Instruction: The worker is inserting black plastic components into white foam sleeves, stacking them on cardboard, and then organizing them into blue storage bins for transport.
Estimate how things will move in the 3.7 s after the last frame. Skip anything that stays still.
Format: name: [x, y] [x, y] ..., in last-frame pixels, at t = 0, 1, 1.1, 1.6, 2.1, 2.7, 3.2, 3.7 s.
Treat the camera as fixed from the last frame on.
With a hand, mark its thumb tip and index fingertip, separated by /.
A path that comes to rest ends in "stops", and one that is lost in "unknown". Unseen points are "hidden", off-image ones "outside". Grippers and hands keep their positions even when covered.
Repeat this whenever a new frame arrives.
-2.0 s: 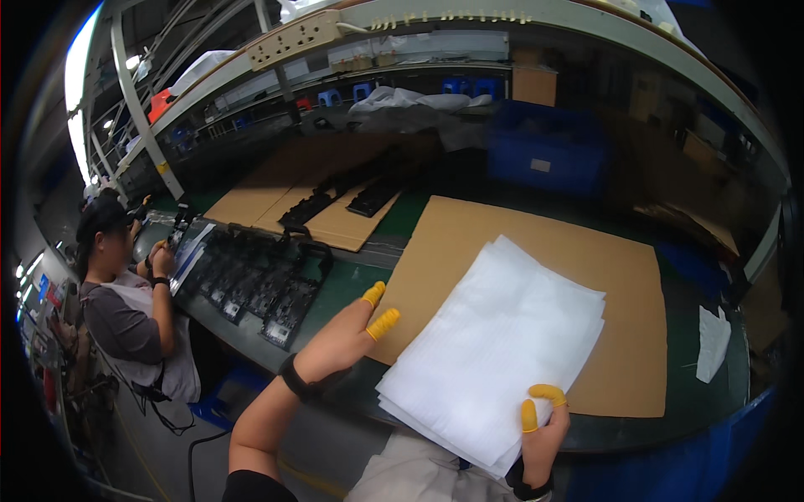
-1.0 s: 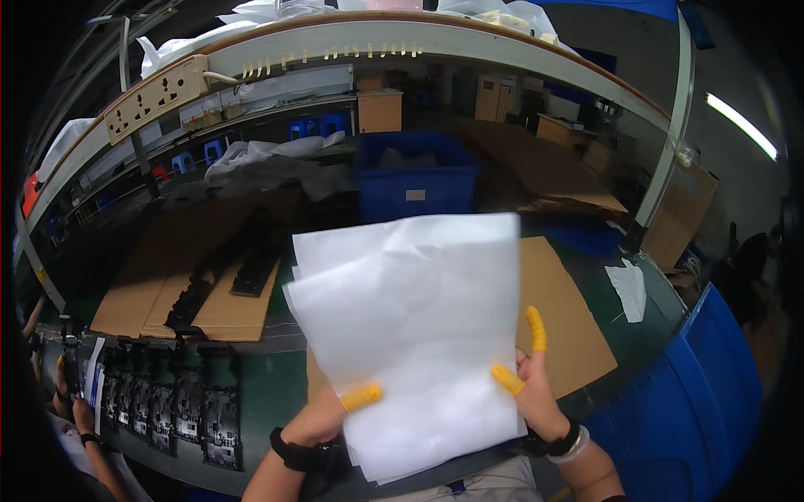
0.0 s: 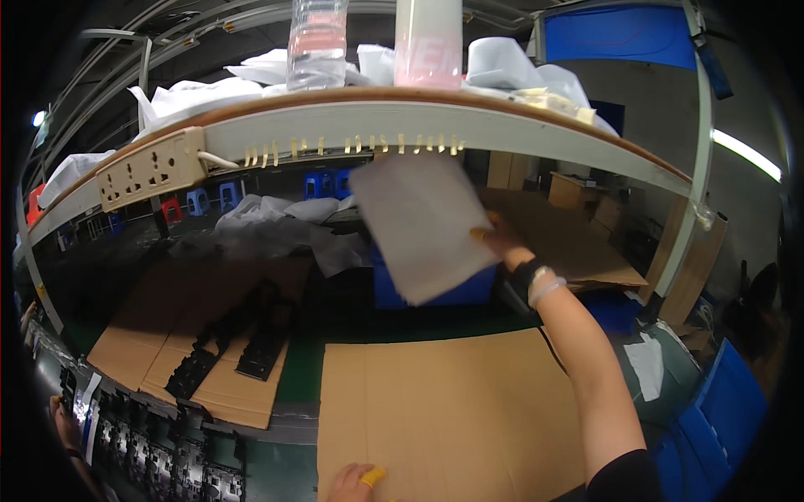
brown cardboard sheet: [452, 420] [461, 426] [467, 423] [542, 385] [583, 254] [570, 250] [577, 246] [536, 234]
left hand: outside/[371, 470] [330, 489]/[319, 464] [317, 488]/[305, 462] [336, 483]/[311, 442] outside/[357, 471] outside/[352, 477] stops
right hand: [461, 237]/[464, 224] [584, 428]/[598, 416] [594, 445]/[613, 429] [667, 389]/[666, 369] [616, 307]/[606, 305] [547, 271]/[540, 280] [562, 274]/[561, 279] [566, 275]/[562, 275]

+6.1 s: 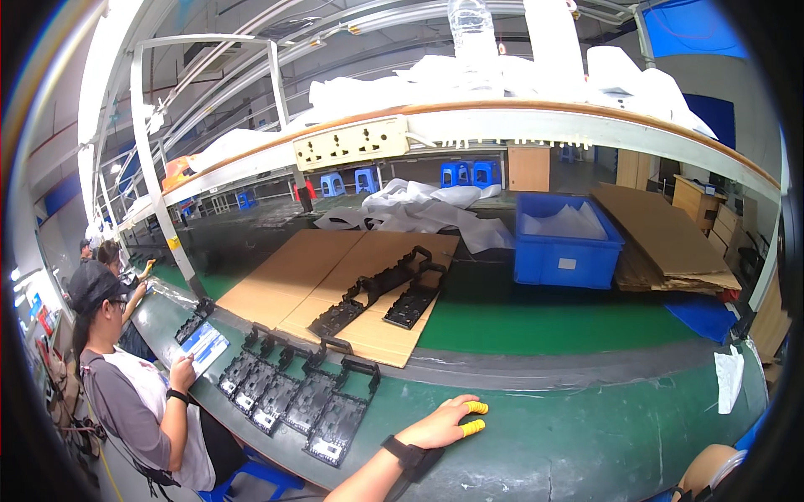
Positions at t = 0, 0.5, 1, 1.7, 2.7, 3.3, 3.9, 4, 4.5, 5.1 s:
left hand: [482, 427]/[483, 409] [482, 427]/[485, 411] [477, 432]/[482, 413] [494, 452]/[488, 411] unknown

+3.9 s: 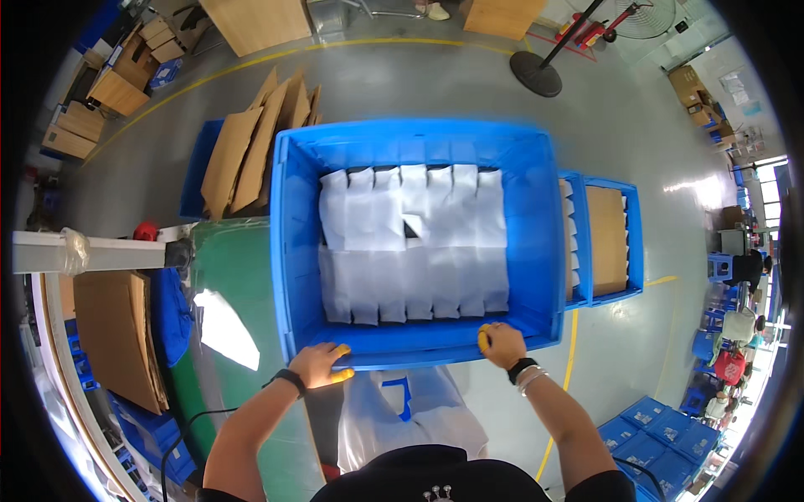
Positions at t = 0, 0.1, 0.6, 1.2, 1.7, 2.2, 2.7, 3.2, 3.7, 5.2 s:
left hand: [352, 375]/[346, 353] [349, 373]/[345, 353] [349, 371]/[344, 349] [343, 283]/[328, 284] [347, 284]/[318, 284] [354, 284]/[330, 287] [343, 284]/[331, 295] [342, 293]/[336, 301] [338, 291]/[323, 299] unknown

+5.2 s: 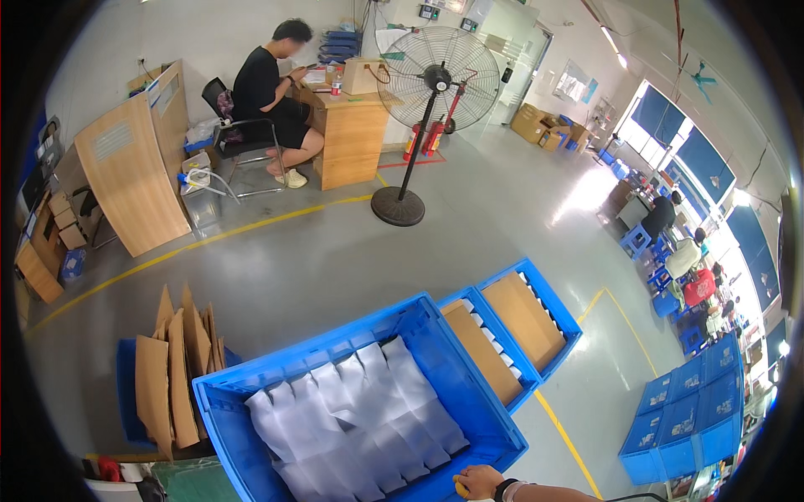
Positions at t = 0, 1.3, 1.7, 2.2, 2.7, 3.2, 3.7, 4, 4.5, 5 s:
right hand: [459, 488]/[457, 482] [469, 481]/[470, 478] [471, 480]/[471, 477] [470, 481]/[470, 478] [474, 475]/[475, 475] [472, 481]/[473, 480] stops

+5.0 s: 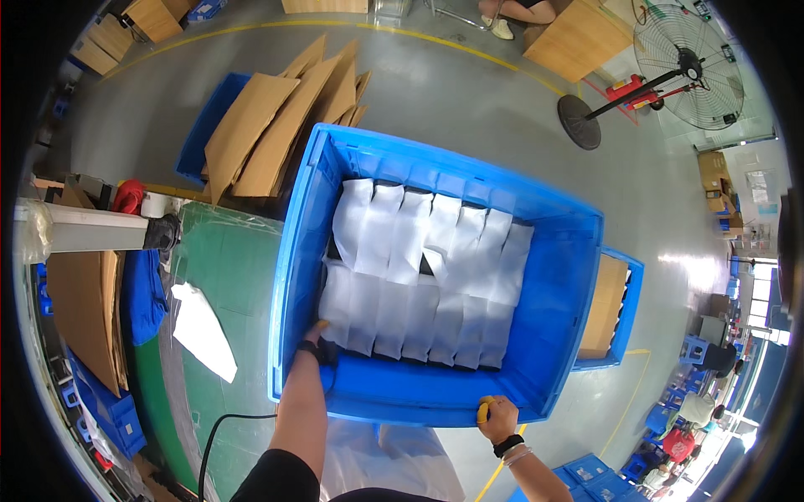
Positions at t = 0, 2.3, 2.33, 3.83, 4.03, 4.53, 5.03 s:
layer of foam-sleeved black components: [422, 277] [418, 282] [420, 278] [425, 278] [418, 276] [423, 279] [445, 283]
left hand: [328, 322]/[330, 324] [309, 306]/[294, 295] [310, 306]/[295, 294] [330, 295]/[306, 277] [318, 297]/[294, 278] [320, 292]/[299, 279] [327, 300]/[322, 285]
right hand: [481, 407]/[483, 404] [470, 327]/[491, 323] [472, 324]/[493, 322] [484, 317]/[503, 312] [477, 313]/[495, 309] [483, 314]/[495, 305] [504, 329]/[515, 324]

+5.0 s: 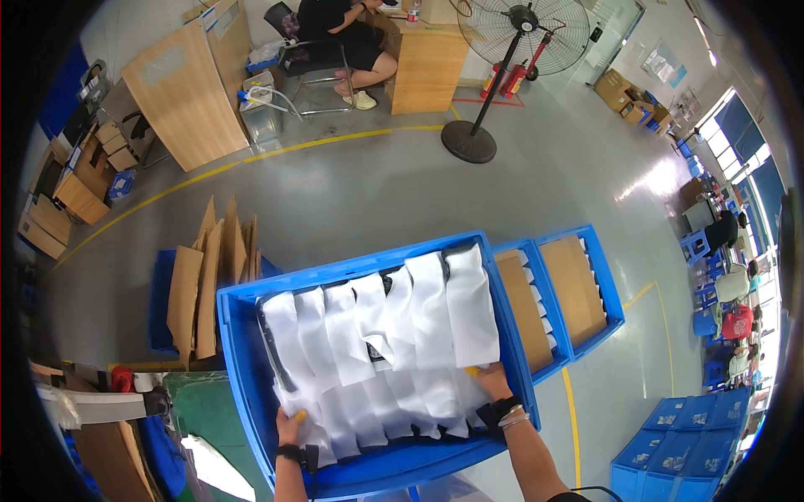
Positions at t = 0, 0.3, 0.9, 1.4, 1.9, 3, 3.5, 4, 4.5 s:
layer of foam-sleeved black components: [382, 361] [384, 367] [374, 387] [290, 472] outside outside stops
left hand: [305, 414]/[297, 404] [299, 411]/[289, 399] [270, 432]/[258, 417] outside outside [316, 484]/[298, 465] [321, 430]/[304, 430] [334, 431]/[311, 438] [348, 430]/[328, 444]
right hand: [466, 370]/[478, 359] [476, 362]/[484, 353] [493, 359]/[502, 332] [424, 393]/[413, 357] outside/[257, 494] [473, 430]/[476, 424] [473, 438]/[472, 436] [487, 440]/[486, 441] [493, 439]/[494, 442]

